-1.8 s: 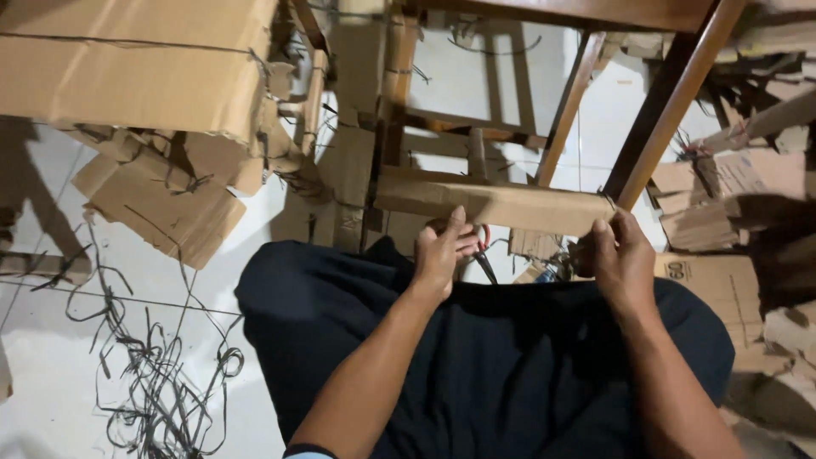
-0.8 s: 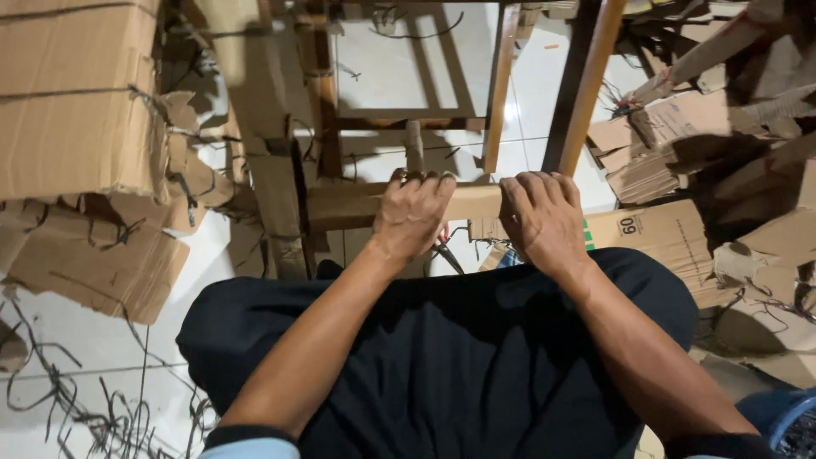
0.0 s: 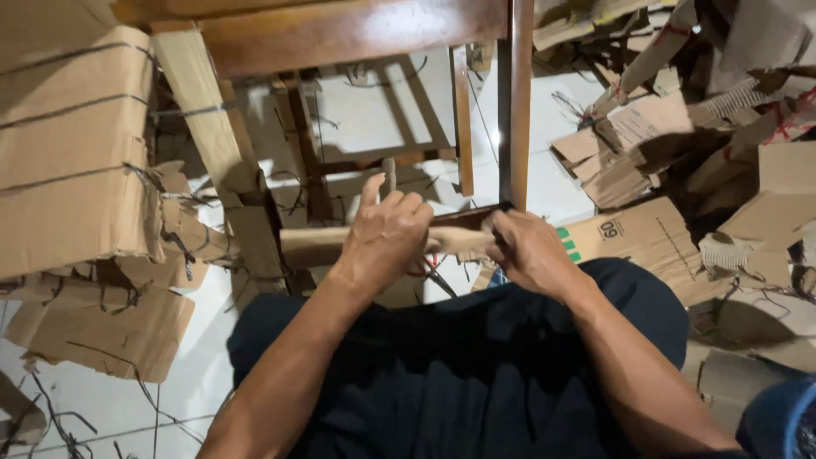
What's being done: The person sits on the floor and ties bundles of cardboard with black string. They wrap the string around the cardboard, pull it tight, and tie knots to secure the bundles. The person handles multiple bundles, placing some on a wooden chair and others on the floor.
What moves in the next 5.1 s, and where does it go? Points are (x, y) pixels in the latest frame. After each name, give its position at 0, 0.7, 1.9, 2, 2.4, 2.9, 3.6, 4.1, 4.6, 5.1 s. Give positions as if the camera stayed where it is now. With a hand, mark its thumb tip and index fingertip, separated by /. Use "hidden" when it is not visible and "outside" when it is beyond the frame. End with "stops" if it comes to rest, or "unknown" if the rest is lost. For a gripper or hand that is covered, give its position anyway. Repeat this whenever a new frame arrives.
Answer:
long folded cardboard strip: (408, 242) (524, 117) (525, 152) (514, 150) (522, 137) (531, 137) (531, 134) (530, 135) (524, 140) (515, 133)
left hand: (430, 234)/(419, 220) (498, 143)/(473, 122) (506, 173)/(505, 172) (502, 169)/(501, 170) (512, 171)/(485, 156) (518, 166)/(493, 159) (491, 135)/(485, 103) (480, 105)/(485, 119) (484, 121)/(492, 121) (482, 109)/(487, 114)
right hand: (481, 252)/(491, 236) (562, 200)/(555, 198) (562, 199)/(554, 202) (554, 193)/(543, 196) (489, 215)/(514, 197) (499, 218)/(510, 205) (506, 221)/(512, 190) (505, 222)/(509, 201) (497, 224)/(508, 196) (497, 219)/(511, 181)

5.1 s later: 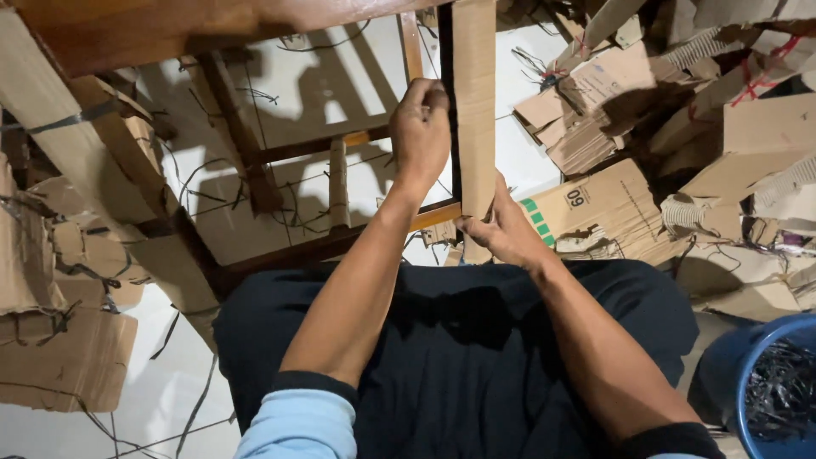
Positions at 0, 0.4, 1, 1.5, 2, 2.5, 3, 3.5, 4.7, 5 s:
long folded cardboard strip: (476, 117) (472, 115) (470, 117) (471, 114) (470, 127) (472, 132) (476, 152) (532, 210) (473, 119) (475, 122)
left hand: (435, 91)/(442, 96) (511, 135)/(467, 127) (514, 145)/(473, 152) (499, 194)/(463, 196) (494, 198)/(453, 190) (492, 195)/(448, 173) (474, 172)/(467, 177) (523, 206)/(513, 213) (464, 147)/(449, 134) (471, 154)/(458, 155)
right hand: (461, 220)/(473, 169) (467, 196)/(475, 166) (453, 235)/(466, 211) (449, 238)/(458, 211) (446, 232)/(453, 201) (454, 242)/(454, 202) (473, 248)/(482, 213) (569, 193)/(550, 148) (476, 188)/(499, 151) (449, 223)/(473, 162)

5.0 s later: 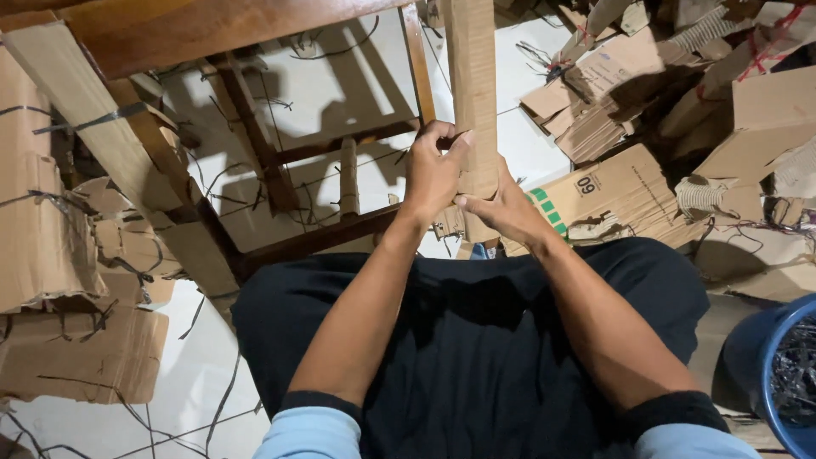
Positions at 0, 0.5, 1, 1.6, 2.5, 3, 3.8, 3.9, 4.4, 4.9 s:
long folded cardboard strip: (476, 105) (477, 114) (473, 111) (471, 110) (467, 125) (453, 119) (453, 114) (452, 115) (443, 119) (435, 108)
left hand: (473, 136)/(461, 139) (481, 152)/(463, 158) (476, 191)/(471, 193) (469, 223)/(467, 211) (464, 231)/(474, 218) (466, 222)/(482, 217) (459, 212)/(479, 211) (463, 214)/(477, 215) (455, 224)/(466, 226) (459, 227)/(469, 235)
right hand: (455, 204)/(476, 144) (468, 220)/(466, 178) (462, 215)/(467, 184) (468, 214)/(469, 193) (463, 215)/(467, 189) (459, 210)/(464, 187) (458, 213)/(466, 185) (458, 216)/(467, 188) (456, 213)/(469, 184) (460, 213)/(476, 171)

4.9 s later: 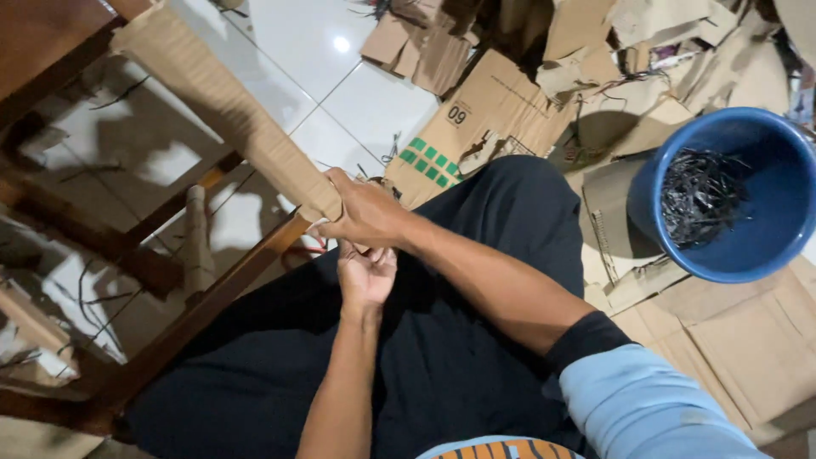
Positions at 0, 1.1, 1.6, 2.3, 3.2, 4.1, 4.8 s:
long folded cardboard strip: (242, 128) (274, 130) (273, 131) (276, 140) (285, 137) (292, 127) (266, 138)
blue bucket of black strings: (729, 195) (716, 146) (477, 143) (460, 141) stops
piece of black string: hidden hidden hidden hidden hidden (374, 236) (310, 232)
left hand: (347, 227)/(361, 230) (341, 222)/(361, 228) (340, 224)/(364, 228) (332, 224)/(364, 223) (336, 225)/(367, 224) (343, 226)/(334, 218) (327, 226)/(328, 219)
right hand: (320, 231)/(318, 177) (692, 236)/(715, 216) (557, 130)/(555, 120) (475, 133)/(477, 128) (453, 138)/(453, 143) (340, 216)/(334, 223) (335, 255)/(333, 240)

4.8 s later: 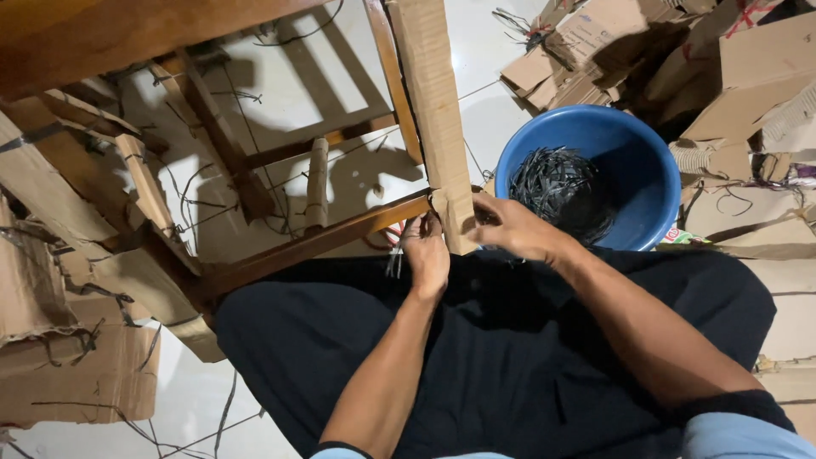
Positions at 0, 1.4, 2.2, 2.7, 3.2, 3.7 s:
piece of black string: (431, 210) (469, 212) (472, 216) (458, 208) (453, 208) (466, 210)
left hand: (437, 212)/(439, 206) (472, 229)/(476, 230) (475, 216)/(481, 223) (474, 215)/(477, 223) (474, 216)/(475, 224) (467, 216)/(464, 221)
right hand: (464, 236)/(461, 223) (476, 225)/(486, 232) (522, 194)/(527, 197) (472, 228)/(466, 195) (470, 227)/(468, 204) (489, 221)/(483, 217)

